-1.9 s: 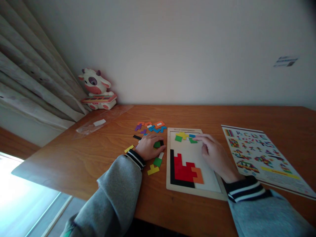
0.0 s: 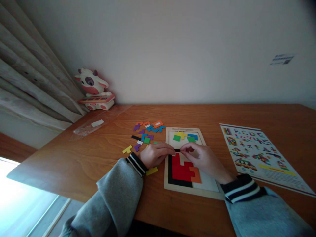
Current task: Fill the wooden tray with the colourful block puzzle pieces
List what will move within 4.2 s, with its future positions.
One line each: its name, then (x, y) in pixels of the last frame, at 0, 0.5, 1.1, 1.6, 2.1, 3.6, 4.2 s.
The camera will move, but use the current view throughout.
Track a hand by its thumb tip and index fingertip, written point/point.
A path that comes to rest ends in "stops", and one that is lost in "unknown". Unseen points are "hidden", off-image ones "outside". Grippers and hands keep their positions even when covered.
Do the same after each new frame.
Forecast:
left hand: (169, 153)/(177, 155) (168, 152)/(176, 149) (166, 150)/(174, 146) (166, 152)/(174, 147) (167, 152)/(173, 148) (158, 139)/(160, 135) (155, 140)/(156, 138)

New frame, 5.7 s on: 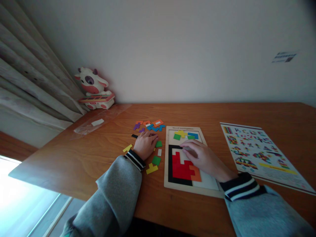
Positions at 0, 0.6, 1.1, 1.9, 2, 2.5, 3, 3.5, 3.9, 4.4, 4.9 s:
purple puzzle piece: hidden (153, 136) (161, 141) (177, 151) (178, 151) (177, 149) (174, 147) (177, 149) stops
left hand: (157, 138)/(159, 137) (156, 138)/(156, 135) (157, 138)/(159, 137) (174, 154)/(177, 154) (175, 155)/(177, 153) (173, 154)/(178, 147) (173, 153)/(174, 145) (175, 154)/(177, 150) (175, 157)/(178, 154) stops
right hand: (186, 150)/(180, 148) (186, 150)/(180, 148) (186, 150)/(180, 148) (180, 156)/(178, 153) (181, 154)/(178, 153) (183, 150)/(179, 147) stops

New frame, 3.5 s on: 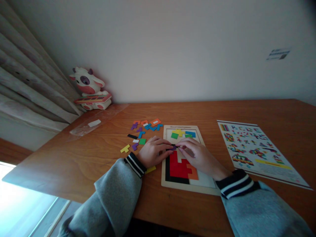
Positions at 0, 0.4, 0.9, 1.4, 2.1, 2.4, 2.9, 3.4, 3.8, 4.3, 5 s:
purple puzzle piece: (135, 146) (135, 146) (135, 146) (135, 146) (135, 148) (135, 149) (146, 147) (137, 130) (138, 130) (138, 131) (137, 132)
left hand: (172, 153)/(174, 149) (173, 156)/(176, 153) (172, 157)/(176, 154) (172, 155)/(174, 154) (144, 149)/(148, 145) (135, 153)/(138, 147) (145, 151)/(147, 145) (139, 132)/(142, 128) (142, 129)/(143, 128) (144, 132)/(145, 129) (140, 131)/(141, 129)

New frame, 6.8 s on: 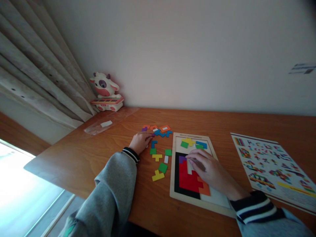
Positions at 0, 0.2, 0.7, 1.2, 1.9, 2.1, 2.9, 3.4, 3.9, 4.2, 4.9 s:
purple puzzle piece: (152, 137) (152, 136) (181, 146) (187, 156) (207, 142) (207, 143) (205, 146) stops
blue puzzle piece: (167, 134) (167, 134) (167, 134) (167, 134) (167, 134) (167, 134) (169, 133) (167, 139) (169, 142) stops
blue puzzle piece: (158, 132) (158, 132) (158, 132) (158, 132) (158, 132) (158, 132) hidden hidden (158, 146) (159, 145) (157, 147)
orange puzzle piece: (165, 128) (165, 128) (165, 128) (165, 128) (165, 128) (165, 128) (166, 129) (164, 133) stops
left hand: (152, 137)/(154, 136) (151, 137)/(155, 136) (177, 150)/(181, 149) (190, 160)/(195, 154) (167, 161)/(170, 143) (168, 155)/(172, 144) (173, 148)/(171, 134) (169, 154)/(170, 140) (164, 149)/(164, 140) (163, 145)/(163, 142) (160, 141)/(158, 139)
right hand: (192, 161)/(186, 160) (193, 161)/(186, 159) (193, 155)/(189, 150) (195, 153)/(191, 149) (207, 144)/(206, 140) (206, 145)/(206, 141) (204, 147)/(204, 144) stops

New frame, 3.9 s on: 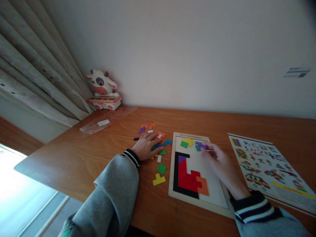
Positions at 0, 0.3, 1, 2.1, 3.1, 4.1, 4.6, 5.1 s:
purple puzzle piece: hidden hidden hidden (180, 154) hidden (178, 154) (176, 148) (177, 148)
purple puzzle piece: (202, 146) (202, 146) (202, 146) (187, 156) hidden hidden hidden hidden
orange L-shaped puzzle piece: hidden hidden (153, 140) (181, 160) (183, 161) (196, 145) (198, 151) (199, 150)
left hand: (162, 149)/(162, 140) (162, 145)/(161, 142) (159, 142)/(156, 139) (189, 165)/(189, 165) (188, 164)/(186, 170) (180, 151)/(182, 148) (180, 150)/(179, 148) (182, 152)/(177, 145)
right hand: (202, 149)/(202, 145) (202, 149)/(201, 145) (202, 148)/(201, 145) (191, 158)/(186, 155) (191, 162)/(184, 159) (203, 146)/(200, 143) (204, 146)/(200, 143) (202, 147)/(200, 143)

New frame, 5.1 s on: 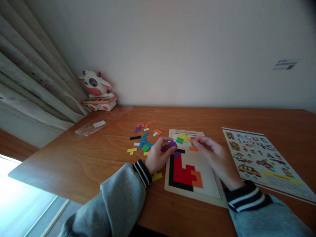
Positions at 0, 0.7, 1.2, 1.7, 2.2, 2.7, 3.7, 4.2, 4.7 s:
purple puzzle piece: (172, 144) (176, 148) (177, 152) (182, 148) (183, 147) (187, 147) (185, 162) stops
orange L-shaped puzzle piece: (193, 145) (190, 151) (185, 158) (186, 153) (184, 154) (176, 143) (177, 144) (177, 145) (181, 150)
left hand: (176, 148)/(172, 142) (180, 152)/(177, 149) (182, 158)/(176, 155) (182, 156)/(181, 154) (183, 160)/(183, 158) (179, 151)/(178, 152) (179, 151)/(177, 152) (179, 151)/(177, 152) (182, 158)/(181, 158)
right hand: (195, 142)/(194, 138) (191, 146)/(188, 144) (185, 154)/(181, 153) (187, 149)/(183, 146) (188, 148)/(183, 147) (190, 148)/(189, 148) (189, 160)/(191, 163) (187, 157)/(188, 160) (186, 154)/(183, 147)

